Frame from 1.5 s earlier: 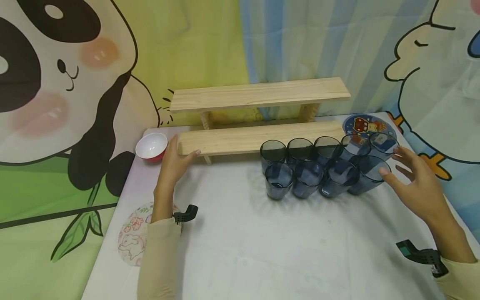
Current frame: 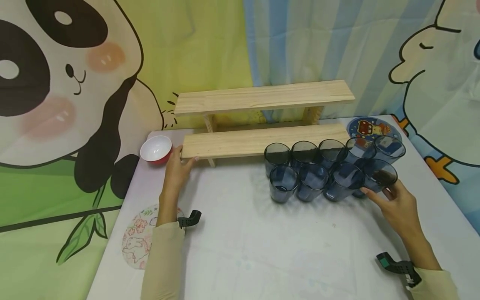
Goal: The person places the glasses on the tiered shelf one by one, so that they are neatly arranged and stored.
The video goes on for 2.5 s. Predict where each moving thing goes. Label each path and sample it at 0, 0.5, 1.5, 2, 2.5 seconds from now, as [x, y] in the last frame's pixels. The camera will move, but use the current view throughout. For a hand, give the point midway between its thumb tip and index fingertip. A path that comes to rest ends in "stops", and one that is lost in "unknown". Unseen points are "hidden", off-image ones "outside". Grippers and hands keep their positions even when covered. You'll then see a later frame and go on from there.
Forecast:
translucent blue glass: [374, 179] [382, 179] [379, 122] [315, 89] [266, 74]
right hand: [372, 181] [379, 179] [375, 122] [312, 89] [265, 75]

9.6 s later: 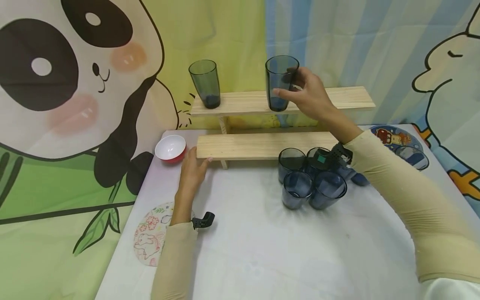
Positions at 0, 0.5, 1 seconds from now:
translucent blue glass: [281, 83] [254, 79] [242, 80]
right hand: [279, 81] [251, 74] [241, 73]

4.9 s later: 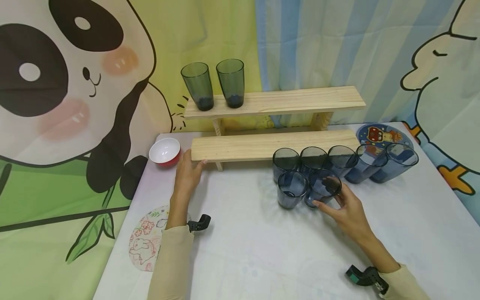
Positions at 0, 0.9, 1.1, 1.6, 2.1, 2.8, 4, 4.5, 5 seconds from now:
translucent blue glass: [323, 188] [350, 134] [340, 105] [297, 84] [275, 80] [267, 82] stops
right hand: [319, 191] [346, 135] [336, 108] [294, 83] [272, 78] [265, 79] [306, 101] [315, 170] [298, 193]

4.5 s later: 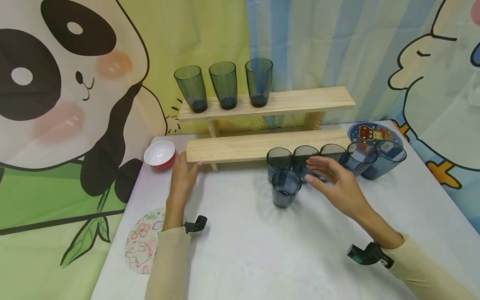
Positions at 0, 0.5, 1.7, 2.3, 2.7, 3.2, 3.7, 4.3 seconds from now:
translucent blue glass: [285, 188] [285, 188] [286, 189] [284, 193] [285, 190] [305, 140] [310, 83] [300, 80]
right hand: [307, 168] [292, 191] [284, 191] [283, 197] [284, 193] [302, 142] [307, 84] [296, 77]

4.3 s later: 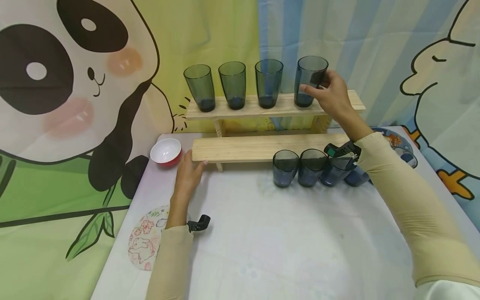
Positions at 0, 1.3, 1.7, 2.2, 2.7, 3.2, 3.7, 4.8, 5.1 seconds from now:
translucent blue glass: [400, 161] [400, 161] [400, 161] [400, 161] [397, 167] [397, 167] [399, 167] [419, 125] [412, 103]
right hand: [307, 79] [340, 85] [380, 116] [408, 150] [392, 167] [392, 167] [393, 168] [413, 126] [405, 100]

